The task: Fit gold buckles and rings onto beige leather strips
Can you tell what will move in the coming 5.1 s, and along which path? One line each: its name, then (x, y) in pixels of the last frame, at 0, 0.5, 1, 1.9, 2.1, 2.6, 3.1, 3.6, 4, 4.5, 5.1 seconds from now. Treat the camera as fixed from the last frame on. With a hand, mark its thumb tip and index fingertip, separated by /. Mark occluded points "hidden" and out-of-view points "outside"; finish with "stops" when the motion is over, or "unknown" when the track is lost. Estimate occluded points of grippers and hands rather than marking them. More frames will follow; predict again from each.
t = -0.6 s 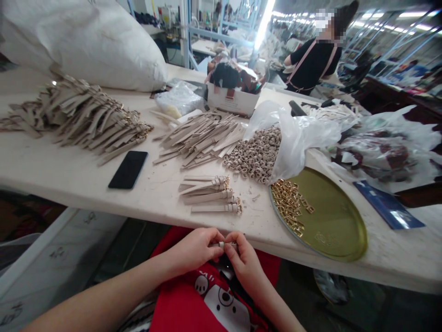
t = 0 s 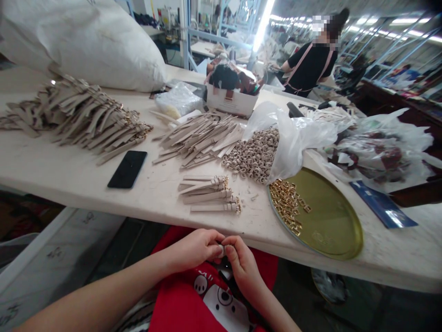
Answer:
beige leather strip with gold buckle: (222, 249) (224, 242) (221, 252) (219, 264) (220, 263) (219, 257) (220, 212) (205, 186) (210, 185) (205, 185) (205, 185)
beige leather strip: hidden hidden hidden hidden hidden hidden hidden hidden hidden (202, 128) (216, 209)
left hand: (224, 251)/(230, 248) (225, 245)/(214, 251) (229, 254)/(214, 265) (224, 271)/(214, 275) (226, 267)/(217, 275) (222, 262)/(212, 266) (222, 214)/(215, 215) (212, 147)/(211, 149) (219, 145)/(217, 144) (211, 105)/(206, 110) (234, 196)/(239, 194)
right hand: (228, 246)/(223, 248) (233, 236)/(228, 240) (231, 244)/(224, 248) (228, 258)/(222, 254) (227, 260)/(221, 256) (227, 251)/(220, 249) (229, 206)/(223, 209) (226, 179)/(225, 184) (232, 184)/(230, 189) (248, 180)/(245, 177) (243, 181)/(240, 177)

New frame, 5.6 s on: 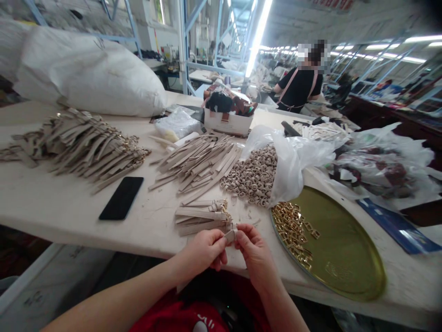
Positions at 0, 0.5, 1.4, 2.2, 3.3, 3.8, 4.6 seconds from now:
beige leather strip: (222, 243) (224, 266) (242, 253) (235, 259) (232, 265) (233, 273) (231, 260)
gold buckle: hidden hidden (281, 226) (239, 255) (234, 261) (235, 268) (234, 256)
left hand: (231, 240)/(229, 250) (232, 276)/(235, 258) (246, 252)/(240, 265) (238, 267)/(239, 272) (236, 268)/(232, 280) (240, 276)/(236, 286) (240, 267)/(235, 257)
right hand: (238, 232)/(236, 232) (237, 264)/(236, 259) (285, 230)/(280, 226) (244, 256)/(242, 252) (239, 266)/(239, 266) (245, 270)/(239, 270) (247, 260)/(243, 265)

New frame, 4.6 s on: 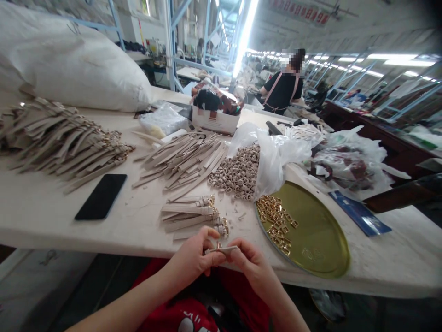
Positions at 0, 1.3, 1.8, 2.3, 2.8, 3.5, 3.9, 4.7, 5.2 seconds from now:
beige leather strip: (215, 250) (218, 255) (212, 254) (213, 249) (213, 256) (206, 290) (199, 303) hidden hidden
small beige leather ring: hidden hidden hidden hidden (221, 251) (211, 287) (208, 295) hidden hidden
gold buckle: (219, 246) (227, 250) (218, 255) (219, 249) (235, 245) (225, 283) hidden hidden hidden
left hand: (225, 255)/(220, 247) (216, 257)/(216, 267) (213, 259)/(218, 249) (215, 250)/(213, 245) (218, 262)/(216, 259) (217, 293)/(212, 295) (213, 299)/(210, 302) unknown
right hand: (231, 248)/(227, 254) (227, 253)/(223, 249) (222, 252)/(223, 256) (224, 245)/(217, 249) (226, 245)/(227, 248) (216, 283)/(216, 286) (213, 291)/(211, 299) (216, 271)/(210, 275) unknown

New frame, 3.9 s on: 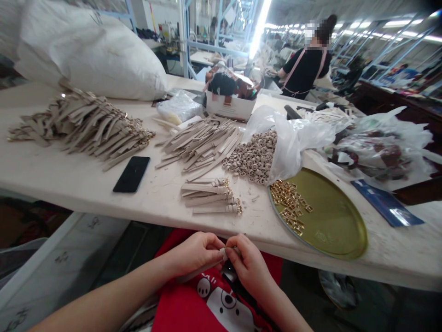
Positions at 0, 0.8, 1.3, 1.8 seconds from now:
right hand: (228, 250)/(227, 256) (231, 235)/(226, 238) unknown

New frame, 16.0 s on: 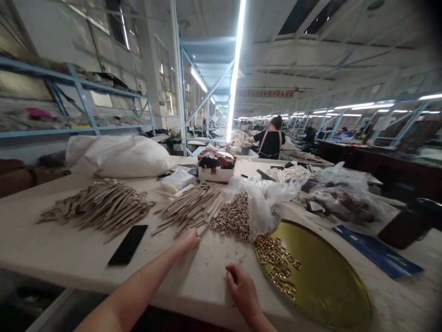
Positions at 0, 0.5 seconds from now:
beige leather strip: (206, 227) (192, 259)
left hand: (202, 236)/(200, 235) (202, 250)/(202, 252)
right hand: (230, 273)/(225, 272) (223, 234)/(221, 232)

